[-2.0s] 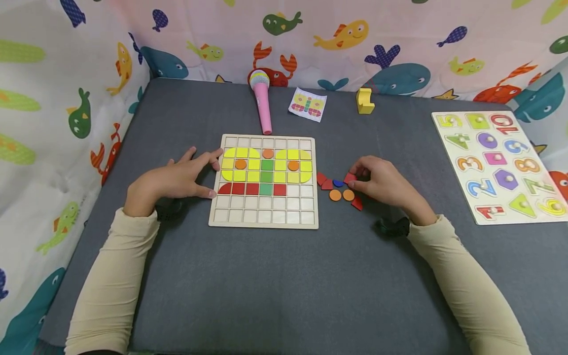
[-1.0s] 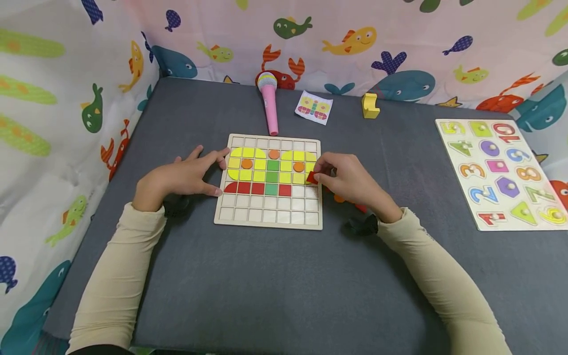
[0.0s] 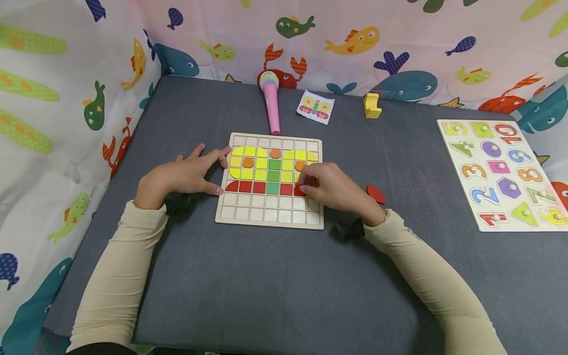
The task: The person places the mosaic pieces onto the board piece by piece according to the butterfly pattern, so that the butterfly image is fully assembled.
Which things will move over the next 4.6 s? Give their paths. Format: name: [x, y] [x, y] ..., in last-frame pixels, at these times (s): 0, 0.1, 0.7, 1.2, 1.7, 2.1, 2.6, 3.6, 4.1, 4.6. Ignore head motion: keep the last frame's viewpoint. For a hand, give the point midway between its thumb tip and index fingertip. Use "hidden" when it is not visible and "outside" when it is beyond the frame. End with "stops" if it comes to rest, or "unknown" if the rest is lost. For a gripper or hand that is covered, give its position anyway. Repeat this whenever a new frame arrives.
red quarter-circle mosaic piece: [373, 190] [373, 190] hidden hidden [369, 189] [366, 187] [360, 175] [324, 182] [310, 190] [311, 191]
right hand: [302, 188] [301, 189] [329, 178] [366, 185] [369, 190] [368, 187] [357, 175] [326, 182] [314, 189] [314, 192]

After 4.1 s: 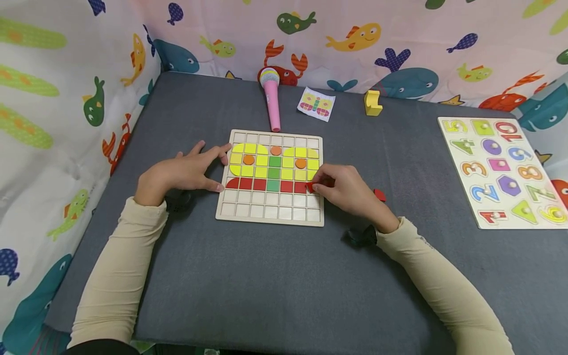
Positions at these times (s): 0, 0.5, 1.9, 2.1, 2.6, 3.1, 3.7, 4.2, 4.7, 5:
red quarter-circle mosaic piece: [328, 177] [328, 177] [328, 177] [328, 177] [327, 176] [323, 172] [295, 168] [257, 170] [231, 189] [229, 194]
right hand: [315, 187] [315, 190] [340, 178] [330, 178] [328, 176] [323, 168] [297, 167] [259, 170] [233, 187] [231, 192]

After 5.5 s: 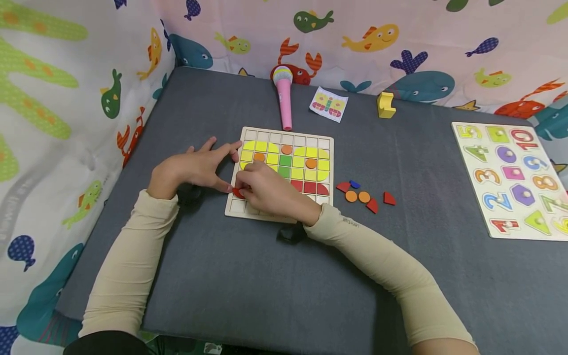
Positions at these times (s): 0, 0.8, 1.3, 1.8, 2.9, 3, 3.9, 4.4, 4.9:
orange round mosaic piece: [351, 196] [351, 196] [351, 196] hidden [347, 188] [342, 186] [271, 188] [255, 195] [256, 195]
right hand: [242, 191] [245, 189] [270, 185] [333, 178] [352, 188] [346, 186] [277, 188] [260, 192] [259, 197]

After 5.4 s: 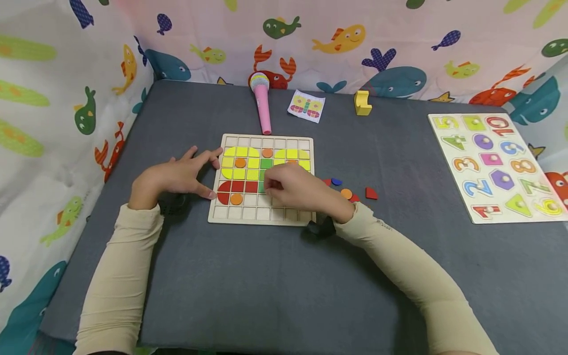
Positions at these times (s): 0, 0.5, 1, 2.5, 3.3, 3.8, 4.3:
red quarter-circle mosaic piece: [328, 182] [326, 183] [324, 184] [260, 191] [247, 199] stops
right hand: [270, 193] [313, 182] [323, 187] [263, 190] [250, 201] stops

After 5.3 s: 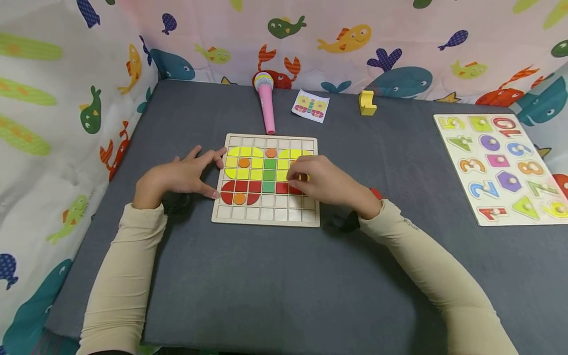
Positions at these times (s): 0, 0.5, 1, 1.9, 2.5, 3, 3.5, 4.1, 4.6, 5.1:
blue semicircle mosaic piece: hidden hidden [339, 182] [335, 176] [293, 180] [270, 192] stops
right hand: [291, 185] [333, 179] [343, 183] [336, 179] [295, 185] [271, 196] [270, 199] [284, 194] [329, 185] [355, 197]

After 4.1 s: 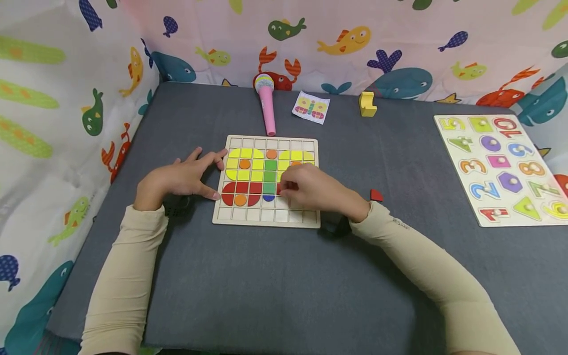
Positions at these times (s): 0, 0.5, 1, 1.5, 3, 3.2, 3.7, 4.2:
red quarter-circle mosaic piece: [360, 204] [360, 204] [364, 203] [368, 203] [367, 201] [366, 199] [348, 183] [321, 183]
right hand: [284, 195] [329, 186] [356, 198] [373, 197] [366, 203] [365, 200] [347, 188] [322, 182]

